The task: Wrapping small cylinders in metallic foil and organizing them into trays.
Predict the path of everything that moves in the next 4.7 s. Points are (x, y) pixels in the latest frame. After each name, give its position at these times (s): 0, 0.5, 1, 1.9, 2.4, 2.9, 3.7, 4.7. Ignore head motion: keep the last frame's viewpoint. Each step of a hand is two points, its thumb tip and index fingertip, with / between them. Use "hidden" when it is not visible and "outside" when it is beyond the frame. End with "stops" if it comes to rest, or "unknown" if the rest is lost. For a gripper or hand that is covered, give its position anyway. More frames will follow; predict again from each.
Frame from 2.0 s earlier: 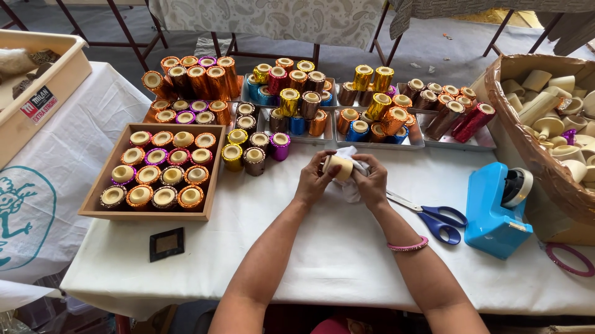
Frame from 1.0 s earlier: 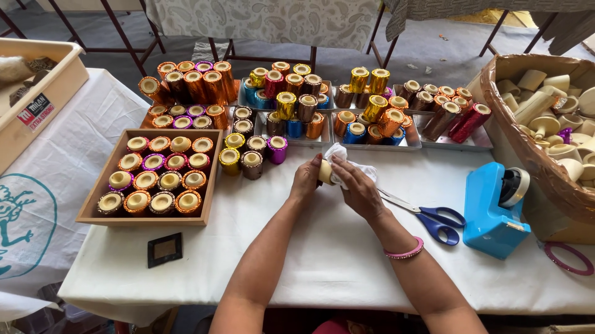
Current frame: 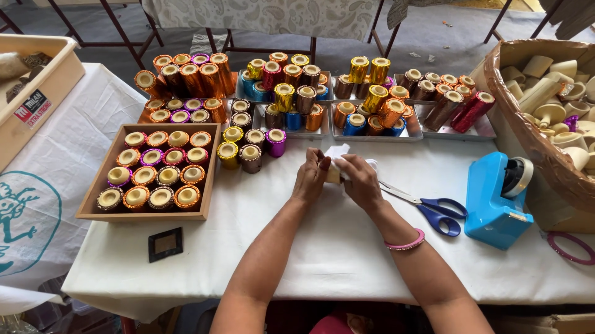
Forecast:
small cream cylinder: (333, 173) (338, 167) (341, 164) (330, 169) (329, 159) (329, 161) (327, 173) (333, 164)
white cloth: (346, 160) (347, 173) (350, 175) (348, 170) (349, 177) (348, 168) (344, 173) (348, 176)
left hand: (328, 157)/(321, 156) (336, 160)/(327, 151) (343, 173)/(333, 155) (328, 157)/(329, 140) (335, 170)/(327, 164) (335, 174)/(329, 150) (333, 175)/(328, 157) (333, 162)/(324, 153)
right hand: (343, 171)/(338, 158) (351, 167)/(348, 151) (354, 167)/(352, 153) (334, 171)/(336, 160) (339, 165)/(339, 142) (343, 171)/(339, 155) (335, 183)/(327, 168) (363, 149)/(361, 152)

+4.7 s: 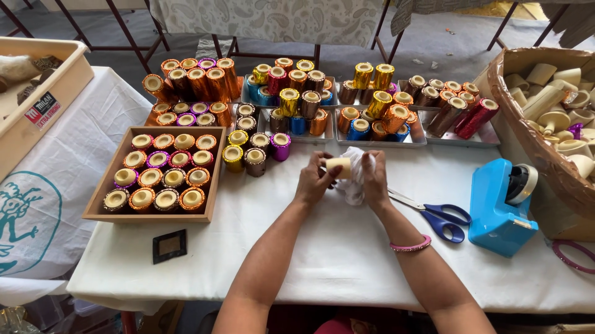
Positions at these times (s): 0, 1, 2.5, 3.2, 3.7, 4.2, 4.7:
small cream cylinder: (338, 168) (329, 179) (339, 161) (339, 163) (325, 165) stops
white cloth: (353, 180) (350, 169) (349, 184) (348, 186) (339, 172) (341, 166) (339, 174)
left hand: (338, 165)/(329, 156) (322, 156)/(325, 164) (341, 169)/(335, 152) (343, 170)/(336, 153) (313, 152)/(325, 158) (341, 172)/(325, 153) (336, 166)/(327, 151)
right hand: (369, 153)/(366, 156) (336, 181)/(327, 176) (357, 160)/(348, 154) (352, 161)/(345, 158) (325, 185)/(335, 165) (335, 174)/(346, 148) (337, 176)/(340, 151)

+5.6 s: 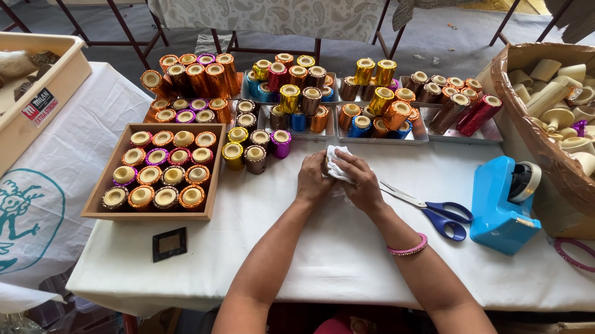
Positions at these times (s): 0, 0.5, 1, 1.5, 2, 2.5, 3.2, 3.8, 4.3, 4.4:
small cream cylinder: (328, 166) (331, 166) (333, 165) (336, 164) (340, 164) (334, 166) (335, 170) (330, 176) (343, 167) (339, 166)
white cloth: (338, 165) (339, 162) (343, 164) (340, 155) (352, 167) (345, 171) (346, 183) (341, 176) (351, 189) (354, 184)
left hand: (338, 172)/(328, 151) (336, 173)/(331, 151) (340, 175)/(333, 153) (340, 175)/(334, 158) (349, 177)/(337, 153) (342, 176)/(333, 153) (340, 165)/(333, 163) (322, 156)/(330, 164) (348, 170)/(332, 156) (349, 173)/(332, 155)
right hand: (341, 177)/(333, 159) (336, 180)/(334, 162) (343, 176)/(340, 163) (341, 174)/(337, 159) (362, 158)/(362, 149) (350, 163)/(349, 154) (353, 161)/(349, 162) (344, 177)/(334, 163) (351, 171)/(351, 160) (353, 163)/(347, 157)

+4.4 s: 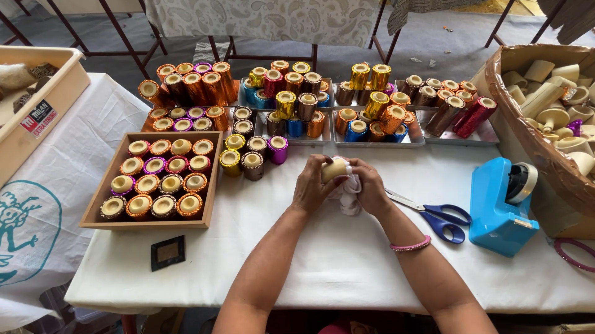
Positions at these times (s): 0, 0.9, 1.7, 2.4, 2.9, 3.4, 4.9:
small cream cylinder: (335, 170) (324, 184) (328, 182) (332, 183) (332, 181) (334, 173) (322, 172)
white cloth: (350, 187) (338, 179) (337, 189) (341, 188) (341, 191) (342, 190) (334, 178)
left hand: (344, 177)/(327, 159) (317, 158)/(323, 169) (319, 162)/(324, 169) (325, 162)/(326, 170) (328, 163)/(328, 171) (333, 167)/(326, 161) (309, 153)/(319, 164)
right hand: (348, 167)/(342, 161) (333, 185)/(326, 175) (338, 177)/(331, 167) (340, 177)/(334, 166) (343, 180)/(338, 166) (339, 173)/(338, 161) (325, 188)/(330, 171)

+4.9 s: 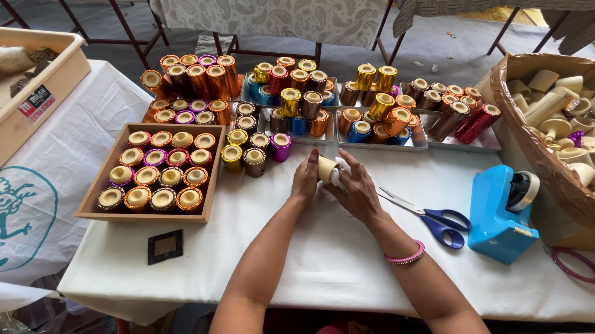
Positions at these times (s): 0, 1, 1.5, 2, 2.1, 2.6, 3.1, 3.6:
small cream cylinder: (326, 170) (330, 163) (341, 173) (327, 171) (326, 169) (327, 170) (329, 175) (330, 169)
white cloth: (338, 176) (346, 181) (352, 190) (341, 179) (337, 179) (345, 188) (340, 185) (345, 181)
left hand: (315, 150)/(323, 162) (331, 159)/(324, 155) (348, 181)/(337, 163) (339, 177)/(325, 157) (339, 177)/(323, 157) (338, 181)/(326, 158) (333, 181)/(330, 155) (335, 182)/(332, 160)
right hand: (329, 186)/(335, 170) (342, 170)/(347, 161) (349, 170)/(353, 161) (342, 187)/(339, 178) (336, 191)/(333, 175) (343, 171)/(340, 168) (334, 176)/(337, 157) (341, 173)/(341, 163)

